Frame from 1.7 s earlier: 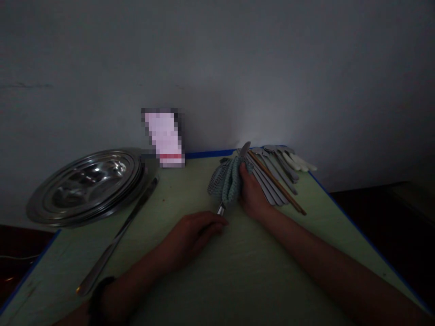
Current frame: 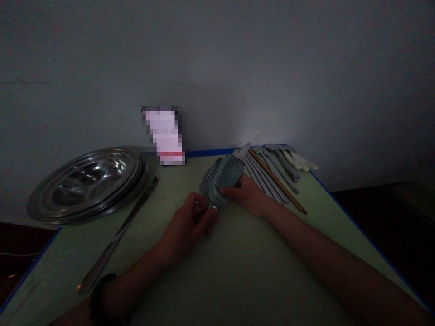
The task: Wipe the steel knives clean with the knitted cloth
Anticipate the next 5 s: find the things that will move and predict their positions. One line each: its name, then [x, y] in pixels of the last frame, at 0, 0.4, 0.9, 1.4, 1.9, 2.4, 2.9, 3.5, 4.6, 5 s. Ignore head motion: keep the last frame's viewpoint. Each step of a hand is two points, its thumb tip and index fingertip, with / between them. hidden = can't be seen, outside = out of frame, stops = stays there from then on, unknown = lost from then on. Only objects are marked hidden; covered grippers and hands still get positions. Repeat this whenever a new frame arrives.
steel table knife: [226, 183] [224, 186] [234, 172] [225, 180] [225, 181] [222, 180] [228, 178] [227, 180] [190, 135] [193, 154]
green knitted cloth: [223, 177] [230, 172] [222, 177] [221, 182] [222, 184] [219, 184] [222, 182] [223, 182] [251, 109] [226, 122]
left hand: [214, 210]/[205, 210] [217, 205]/[210, 203] [216, 207]/[214, 212] [215, 209]/[207, 224] [216, 212]/[206, 232] [215, 212]/[206, 234] [217, 211]/[208, 231] [218, 215]/[208, 233] [155, 170]/[144, 201] [176, 173]/[168, 198]
right hand: [220, 191]/[219, 173] [227, 177]/[228, 164] [217, 188]/[215, 179] [230, 171]/[220, 175] [229, 172]/[221, 183] [214, 198]/[212, 187] [215, 192]/[215, 180] [228, 174]/[219, 180] [261, 88]/[249, 90] [236, 103]/[222, 108]

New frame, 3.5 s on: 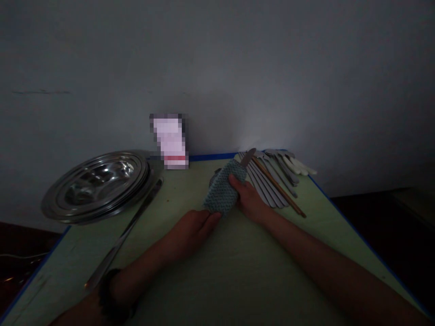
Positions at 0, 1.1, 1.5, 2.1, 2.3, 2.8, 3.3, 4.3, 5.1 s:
steel table knife: [228, 183] [198, 142] [199, 158] [215, 148] [210, 142] [208, 160] [206, 165] [221, 154] [221, 127]
green knitted cloth: [225, 186] [251, 118] [228, 130] [243, 109] [238, 118] [226, 123] [211, 124] [257, 122] [223, 122]
left hand: [220, 216]/[210, 234] [168, 172]/[157, 199] [184, 175]/[175, 199] [210, 174]/[194, 193] [200, 176]/[204, 154] [198, 215]/[213, 192] [197, 206]/[218, 187] [187, 204]/[195, 182] [205, 174]/[193, 189]
right hand: [230, 177]/[221, 183] [260, 101]/[250, 102] [237, 113]/[225, 117] [248, 96]/[236, 99] [246, 108]/[237, 107] [238, 117]/[224, 108] [224, 110]/[203, 105] [256, 109]/[259, 109] [225, 105]/[216, 96]

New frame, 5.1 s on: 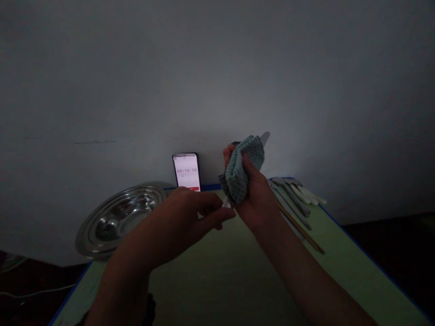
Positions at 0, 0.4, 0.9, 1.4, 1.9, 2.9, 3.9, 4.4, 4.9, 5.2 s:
steel table knife: [243, 173] [245, 169] [246, 153] [244, 157] [242, 160] [234, 167] [235, 189] [225, 185] [229, 187] [228, 188]
green knitted cloth: [243, 167] [241, 166] [239, 163] [236, 159] [235, 161] [234, 163] [266, 155] [240, 164] [276, 153] [264, 161]
left hand: [233, 214]/[221, 228] [232, 207]/[227, 206] [219, 183]/[212, 197] [222, 189]/[215, 217] [221, 204]/[218, 225] [224, 199]/[214, 228] [207, 226]/[202, 242] [218, 206]/[221, 213] [205, 210]/[202, 226] [208, 210]/[206, 226]

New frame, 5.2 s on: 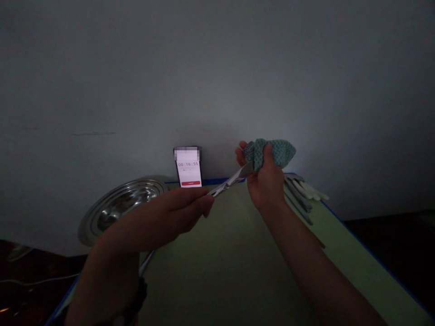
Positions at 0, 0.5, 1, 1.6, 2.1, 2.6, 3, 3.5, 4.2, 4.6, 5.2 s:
steel table knife: [231, 181] [234, 172] [233, 180] [223, 186] [250, 180] [230, 172] [223, 186] [227, 182] [231, 174] [234, 188] [235, 186]
green knitted cloth: [268, 154] [234, 171] [258, 154] [238, 169] [282, 148] [239, 161] [243, 160] [250, 157] [231, 169] [258, 161] [253, 160]
left hand: [211, 203]/[208, 219] [216, 196]/[214, 212] [224, 198]/[217, 215] [217, 199]/[222, 202] [231, 199]/[226, 211] [218, 191]/[210, 214] [221, 199]/[213, 216] [214, 205]/[207, 222] [224, 200]/[218, 215] [227, 206]/[216, 229] [232, 203]/[219, 225]
right hand: [268, 142]/[257, 144] [230, 158]/[208, 164] [259, 142]/[245, 146] [233, 159]/[217, 162] [289, 129]/[272, 136] [228, 156]/[221, 163] [240, 149]/[222, 154] [239, 148]/[229, 150] [232, 158]/[214, 168] [256, 149]/[236, 148] [247, 151]/[245, 146]

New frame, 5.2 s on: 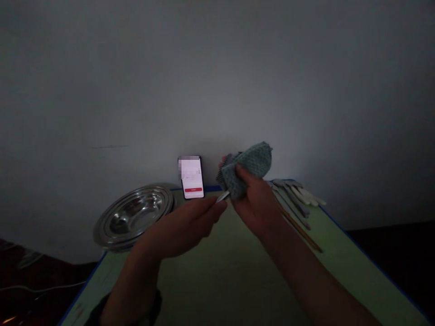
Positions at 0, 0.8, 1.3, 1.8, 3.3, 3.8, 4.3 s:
steel table knife: [230, 190] [233, 188] [229, 198] [230, 189] [227, 194] [222, 207] [215, 213]
green knitted cloth: [245, 168] [259, 161] [249, 174] [258, 162] [253, 165] [255, 164] hidden
left hand: [227, 204]/[217, 224] [228, 205]/[215, 229] [230, 207]/[217, 227] [223, 206]/[210, 229] [220, 210]/[214, 229] [215, 220]/[216, 229] [210, 227]/[208, 233]
right hand: [240, 160]/[238, 156] [262, 155]/[245, 154] [256, 158]/[238, 156] [259, 154]/[243, 152] [250, 159]/[243, 155] [245, 163]/[240, 155] unknown

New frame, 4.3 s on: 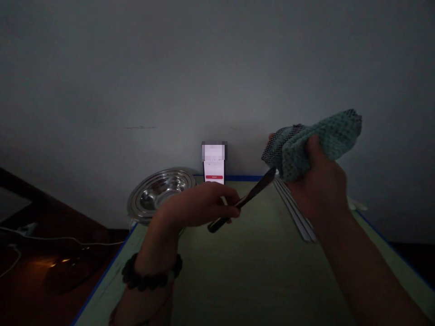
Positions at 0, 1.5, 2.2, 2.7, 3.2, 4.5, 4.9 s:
steel table knife: [243, 201] [218, 172] [230, 184] [240, 186] [242, 192] [241, 192] [231, 182]
green knitted cloth: hidden [271, 204] [262, 207] [270, 207] hidden [258, 205] [285, 200]
left hand: [239, 214]/[235, 219] [219, 165]/[215, 163] [218, 181]/[214, 177] [222, 179]/[216, 175] [202, 185]/[211, 180] [235, 189]/[229, 193] [190, 169]/[186, 176]

